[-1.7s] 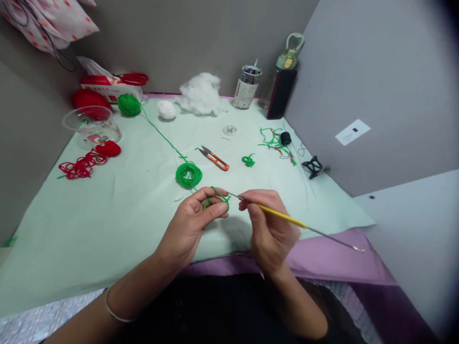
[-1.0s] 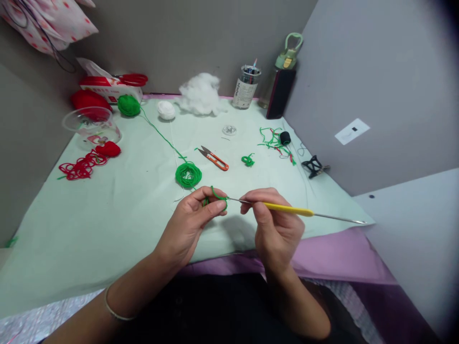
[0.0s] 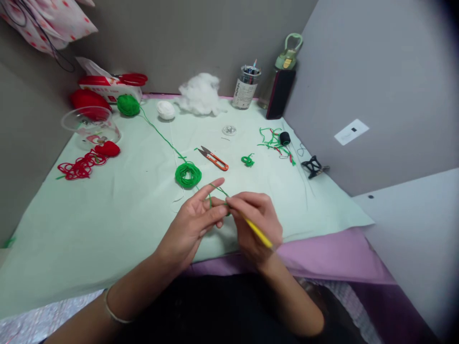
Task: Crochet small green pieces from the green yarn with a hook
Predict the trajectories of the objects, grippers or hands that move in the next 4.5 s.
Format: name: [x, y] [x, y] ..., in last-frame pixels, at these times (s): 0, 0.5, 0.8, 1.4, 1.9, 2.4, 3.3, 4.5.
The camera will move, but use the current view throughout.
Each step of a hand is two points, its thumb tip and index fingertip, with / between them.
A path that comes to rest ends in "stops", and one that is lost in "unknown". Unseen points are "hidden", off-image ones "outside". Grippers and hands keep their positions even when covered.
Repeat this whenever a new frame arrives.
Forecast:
yellow-handled crochet hook: [258, 232] [271, 198] [273, 195] [288, 207] [273, 258] [246, 253] [290, 201] [285, 205]
small green crochet piece with working yarn: [227, 206] [227, 206] [226, 207] [224, 208] [226, 205] [227, 205] [221, 194] [221, 200]
left hand: [232, 203]/[226, 178] [234, 207]/[228, 183] [232, 206]/[228, 183] [230, 207]/[228, 186] [229, 203]/[227, 189] [232, 206]/[226, 180] [228, 196]/[227, 181] [230, 201]/[228, 196]
right hand: [237, 207]/[228, 199] [245, 196]/[237, 194] [252, 193]/[242, 194] [256, 205]/[244, 204] [240, 222]/[227, 216] [233, 218]/[220, 210] [255, 197]/[246, 194] [256, 199]/[247, 198]

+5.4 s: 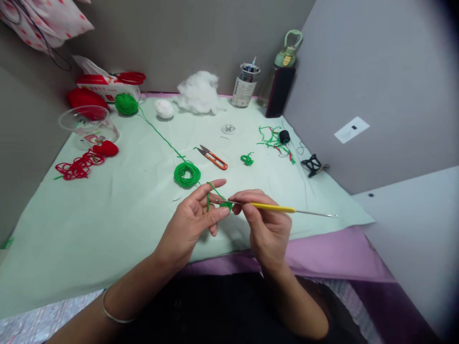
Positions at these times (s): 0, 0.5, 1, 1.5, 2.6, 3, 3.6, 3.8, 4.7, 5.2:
yellow-handled crochet hook: [274, 207] [273, 193] [278, 233] [283, 205] [272, 195] [282, 219] [274, 208] [257, 231] [271, 203] [271, 199]
right hand: [243, 202]/[235, 200] [255, 194]/[245, 197] [243, 217]/[229, 212] [252, 199]/[240, 198] [251, 195]/[241, 196] [247, 212]/[234, 207] [244, 200]/[232, 199] [232, 209]/[222, 202] [244, 199]/[235, 198] [248, 197]/[238, 197]

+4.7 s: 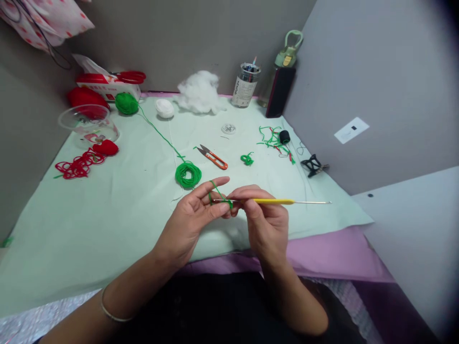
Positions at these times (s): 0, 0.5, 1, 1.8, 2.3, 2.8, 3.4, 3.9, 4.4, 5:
yellow-handled crochet hook: [273, 202] [272, 198] [274, 191] [284, 204] [247, 247] [271, 203] [273, 190] [266, 245] [272, 200] [272, 200]
left hand: [233, 203]/[231, 179] [236, 207]/[234, 185] [229, 206]/[229, 188] [227, 199]/[226, 182] [230, 200]/[229, 184] [234, 205]/[231, 185] [229, 205]/[229, 185] stops
right hand: [245, 199]/[236, 197] [249, 196]/[239, 196] [257, 193]/[246, 195] [252, 200]/[240, 198] [230, 214]/[222, 204] [243, 200]/[234, 197] [257, 191]/[244, 196] [234, 217]/[221, 210] [246, 196]/[236, 194] [247, 196]/[239, 195]

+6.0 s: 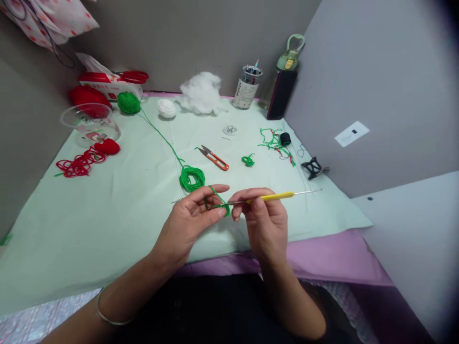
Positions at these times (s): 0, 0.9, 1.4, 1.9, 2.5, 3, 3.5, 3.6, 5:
yellow-handled crochet hook: [274, 197] [252, 252] [273, 207] [285, 202] [275, 193] [273, 237] [273, 208] [274, 212] [264, 242]
small green crochet piece with working yarn: [226, 209] [220, 208] [227, 207] [220, 200] [225, 209] [225, 206] [229, 206] [229, 207] [227, 210]
left hand: [230, 207]/[228, 187] [228, 210]/[223, 187] [233, 207]/[230, 185] [228, 196]/[228, 184] [229, 204]/[228, 185] [228, 205]/[225, 184] [234, 206]/[231, 185] [235, 207]/[231, 186] [231, 205]/[229, 185]
right hand: [254, 197]/[242, 198] [228, 222]/[216, 212] [246, 200]/[235, 197] [252, 198]/[243, 195] [257, 194]/[245, 196] [238, 218]/[225, 209] [247, 201]/[235, 198] [243, 202]/[233, 198] [233, 220]/[222, 208]

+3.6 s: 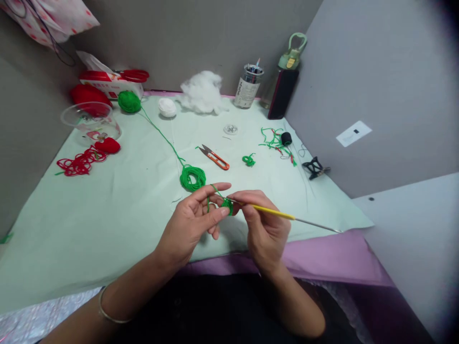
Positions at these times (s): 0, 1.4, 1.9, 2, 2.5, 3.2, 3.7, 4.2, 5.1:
yellow-handled crochet hook: [274, 212] [263, 242] [272, 212] [268, 217] [271, 206] [282, 227] [274, 207] [289, 206] [287, 221]
left hand: [234, 206]/[231, 185] [231, 204]/[228, 185] [233, 207]/[231, 186] [233, 204]/[229, 184] [231, 201]/[229, 182] [228, 204]/[227, 183] [231, 202]/[230, 184] [227, 197]/[229, 184] [229, 204]/[228, 187]
right hand: [242, 201]/[233, 197] [232, 220]/[222, 208] [244, 203]/[233, 200] [236, 208]/[227, 200] [246, 200]/[238, 197] [245, 215]/[231, 207] [251, 199]/[238, 198] [255, 202]/[245, 196] [252, 212]/[237, 207]

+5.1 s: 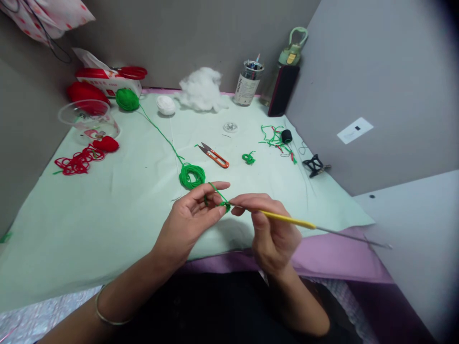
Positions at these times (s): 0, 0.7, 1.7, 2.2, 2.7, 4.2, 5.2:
yellow-handled crochet hook: [289, 220] [293, 215] [272, 201] [275, 196] [275, 201] [277, 212] [273, 193]
right hand: [253, 211]/[238, 206] [252, 207]/[241, 200] [244, 199]/[236, 195] [256, 193]/[247, 193] [250, 197]/[239, 195] [246, 202]/[233, 199] [258, 193]/[246, 195]

